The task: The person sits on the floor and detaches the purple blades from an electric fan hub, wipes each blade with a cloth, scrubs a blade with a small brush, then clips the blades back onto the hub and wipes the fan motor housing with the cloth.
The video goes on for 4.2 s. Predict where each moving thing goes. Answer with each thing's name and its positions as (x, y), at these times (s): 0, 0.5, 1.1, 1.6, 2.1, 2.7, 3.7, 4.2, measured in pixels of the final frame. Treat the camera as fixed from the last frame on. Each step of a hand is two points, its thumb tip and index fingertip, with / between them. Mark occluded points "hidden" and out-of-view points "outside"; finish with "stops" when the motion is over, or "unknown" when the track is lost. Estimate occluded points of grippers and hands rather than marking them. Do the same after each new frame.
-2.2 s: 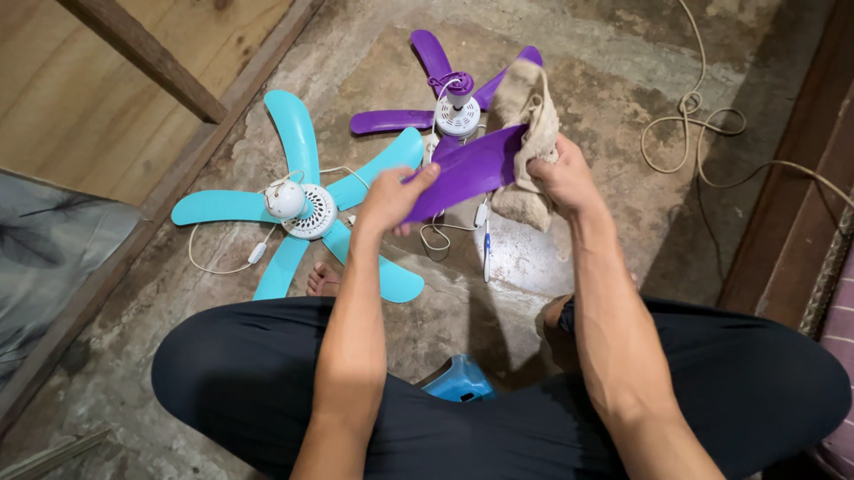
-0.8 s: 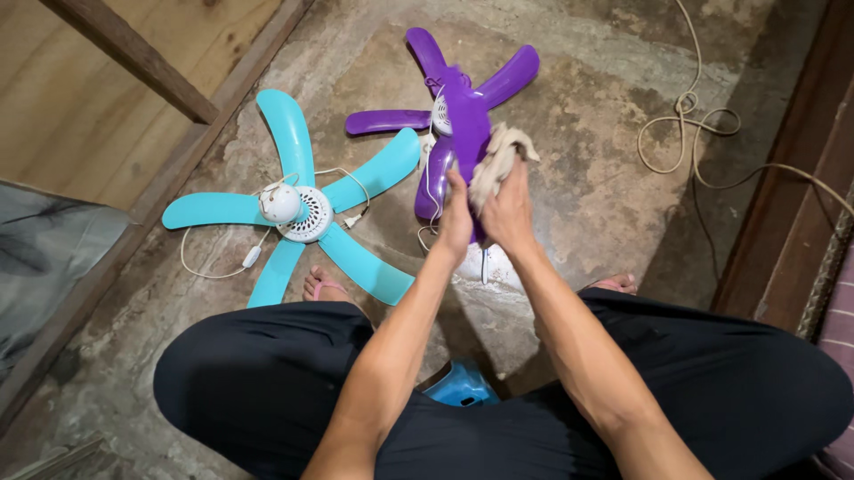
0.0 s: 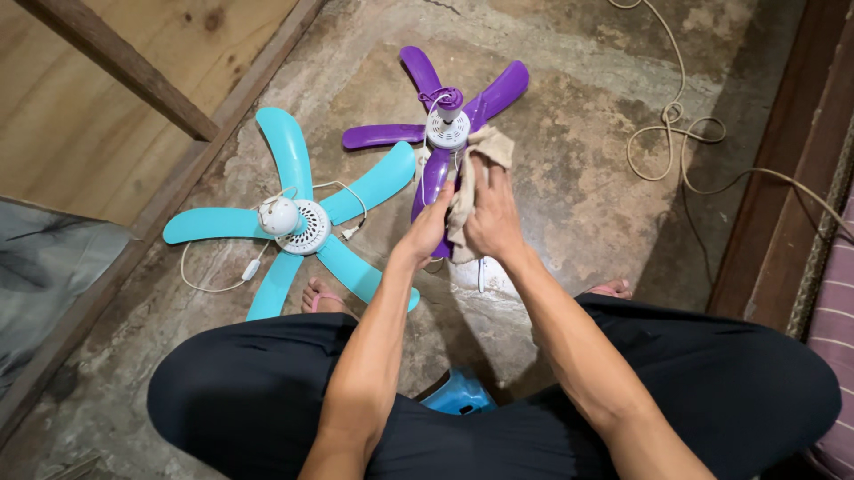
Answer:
purple fan blade: (446, 220) (428, 131) (468, 244) (483, 209) (484, 219) (496, 205) (463, 195) (487, 157)
beige cloth: (478, 173) (447, 180) (511, 156) (514, 152) (505, 170) (541, 175) (534, 206) (474, 210)
left hand: (447, 184)/(467, 186) (408, 161)/(444, 168) (465, 190)/(489, 216) (465, 197)/(493, 234) (467, 196)/(500, 228) (468, 195)/(503, 224) (408, 184)/(404, 171) (459, 213)/(464, 197)
right hand: (463, 192)/(477, 150) (431, 239)/(425, 199) (473, 178)/(504, 136) (511, 139)/(523, 116) (517, 155)/(514, 143) (560, 157)/(537, 149) (525, 196)/(516, 196) (474, 193)/(464, 195)

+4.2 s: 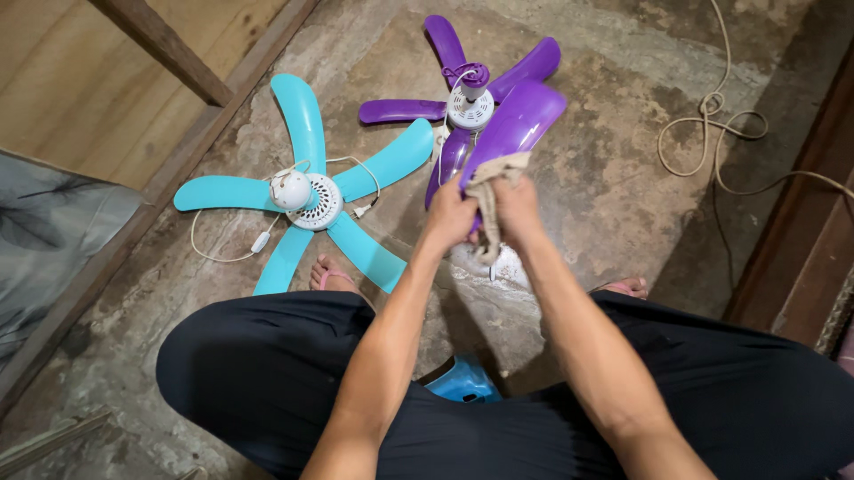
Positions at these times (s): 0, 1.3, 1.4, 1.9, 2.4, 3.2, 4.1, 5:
purple fan blade: (510, 137) (506, 182) (504, 175) (492, 147) (442, 120) (501, 138) (508, 160) (457, 98)
beige cloth: (492, 193) (563, 171) (550, 166) (545, 178) (521, 182) (510, 170) (532, 149) (514, 170)
left hand: (476, 196)/(482, 179) (475, 207)/(480, 198) (475, 204)/(481, 196) (430, 171)/(404, 150) (443, 158)/(453, 145) (473, 170)/(477, 195) (498, 174)/(487, 199) (470, 153)/(457, 150)
right hand: (493, 175)/(482, 177) (579, 137)/(563, 130) (568, 145)/(562, 129) (547, 147)/(547, 128) (537, 160)/(520, 151) (518, 142)/(508, 135) (539, 128)/(533, 117) (521, 158)/(521, 132)

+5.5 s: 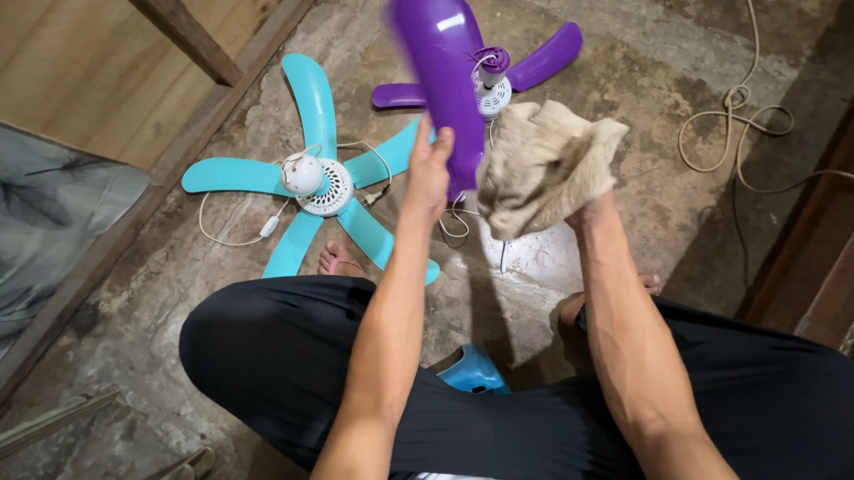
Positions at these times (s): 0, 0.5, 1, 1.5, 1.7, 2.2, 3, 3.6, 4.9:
purple fan blade: (448, 80) (548, 102) (545, 147) (532, 161) (532, 170) (541, 132) (528, 113) (502, 112) (571, 96)
beige cloth: (544, 167) (544, 146) (570, 131) (561, 140) (568, 131) (573, 130) (525, 148) (518, 227) (514, 224)
purple fan with white hub and cord: (491, 93) (491, 93) (491, 93) (491, 93) (491, 93) (491, 93) (491, 93) (491, 93) (490, 64)
left hand: (446, 125)/(439, 101) (516, 158)/(505, 122) (515, 186)/(513, 151) (514, 184)/(509, 153) (516, 188)/(513, 159) (512, 177)/(505, 145) (502, 147)/(479, 130) (476, 149)/(473, 131) (508, 67)/(482, 58)
right hand: (602, 131)/(552, 121) (568, 119)/(551, 118) (576, 115)/(586, 94) (587, 123)/(580, 100) (592, 105)/(587, 110) (598, 116)/(597, 90) (540, 146)/(522, 136) (520, 198)/(537, 160) (555, 115)/(580, 109)

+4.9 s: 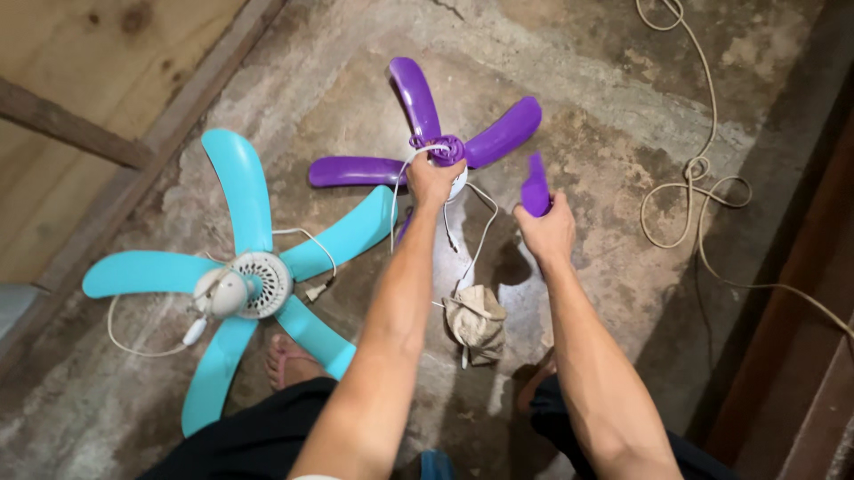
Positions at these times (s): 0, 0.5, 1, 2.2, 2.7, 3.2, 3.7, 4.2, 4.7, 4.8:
purple fan blade: (535, 189) (529, 203) (495, 244) (599, 309) (583, 316) (583, 318) (578, 314) (575, 308) (601, 315) (614, 323)
purple fan with white hub and cord: (443, 171) (473, 193) (421, 253) (423, 279) (419, 282) (424, 281) (424, 278) (431, 278) (446, 275) (454, 282)
left hand: (465, 160)/(437, 148) (485, 161)/(459, 145) (469, 262)/(386, 199) (463, 279)/(402, 201) (458, 275)/(389, 201) (457, 277)/(402, 203) (457, 276)/(404, 201) (462, 274)/(409, 202) (480, 281)/(434, 226) (490, 277)/(442, 228)
right hand: (519, 210)/(546, 201) (508, 189)/(525, 189) (470, 228)/(492, 216) (521, 309)/(527, 240) (511, 309)/(524, 244) (505, 312)/(518, 253) (498, 312)/(513, 253) (496, 307)/(511, 249) (472, 287)/(518, 223) (469, 283)/(522, 212)

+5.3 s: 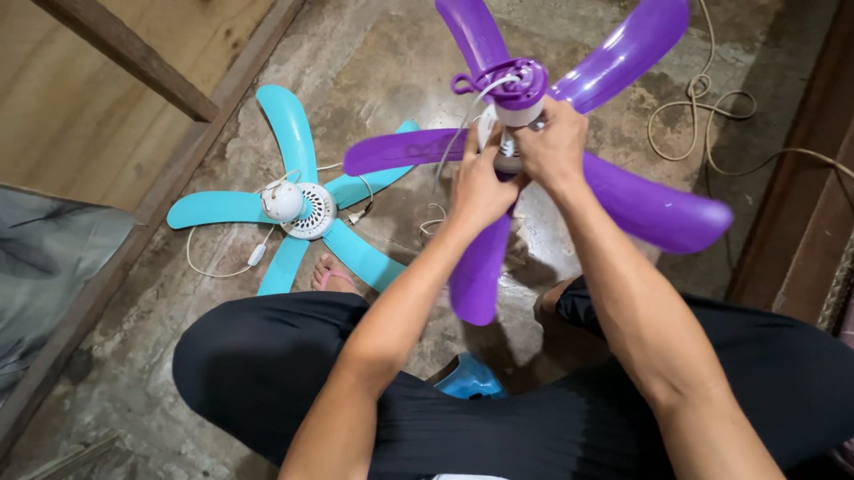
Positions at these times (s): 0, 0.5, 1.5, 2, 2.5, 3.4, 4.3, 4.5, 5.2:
purple fan blade: (647, 207) (565, 235) hidden hidden hidden hidden hidden hidden hidden
purple fan with white hub and cord: (518, 136) (509, 137) (439, 62) (334, 30) (275, 26) (468, 147) (336, 45) (360, 82) (473, 115)
left hand: (527, 169)/(501, 121) (467, 137)/(469, 81) (471, 67)/(414, 49) (373, 10)/(326, 46) (315, 28)/(229, 4) (467, 169)/(475, 80) (373, 66)/(326, 42) (385, 115)/(320, 20) (473, 152)/(477, 72)
right hand: (508, 117)/(513, 107) (503, 128)/(506, 106) (472, 192)/(475, 154) (499, 206)/(493, 200) (596, 130)/(591, 150) (495, 74)/(491, 62) (568, 176)/(567, 181) (577, 129)/(577, 133) (521, 130)/(486, 61)

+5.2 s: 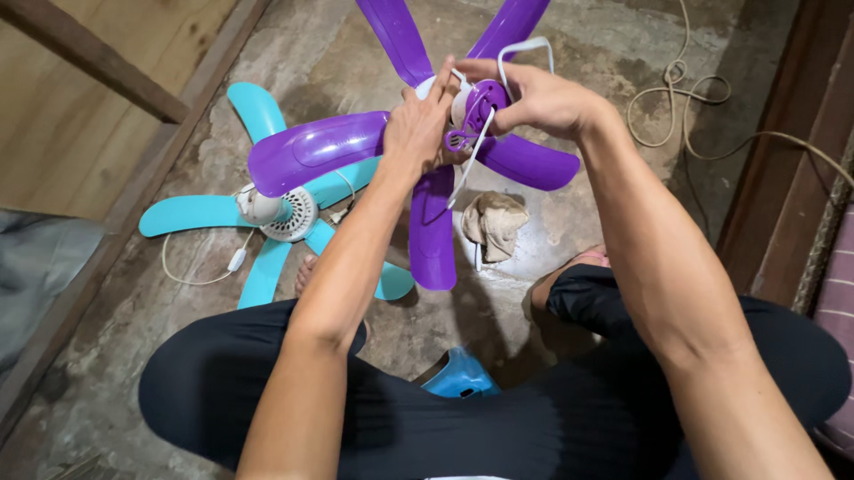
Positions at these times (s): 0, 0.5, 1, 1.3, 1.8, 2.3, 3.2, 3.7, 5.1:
purple fan with white hub and cord: (451, 117) (516, 82) (636, 44) (635, 55) (490, 92) stops
turquoise fan with white hub: (284, 212) (284, 212) (284, 212) (284, 212) (284, 212) (284, 212) (295, 204) (322, 169) (392, 155)
left hand: (454, 154)/(453, 72) (504, 116)/(530, 50) (570, 62)/(576, 18) (572, 77)/(577, 36) (526, 89)/(523, 65) (329, 203)/(315, 187) (294, 220)/(233, 201) (330, 167)/(276, 137) (412, 194)/(377, 164)
right hand: (499, 132)/(460, 63) (565, 68)/(542, 41) (658, 7)/(662, 1) (649, 22)/(659, 26) (639, 41)/(628, 55) (411, 119)/(414, 125) (323, 195)/(318, 182) (358, 223)/(373, 179) (430, 148)/(427, 155)

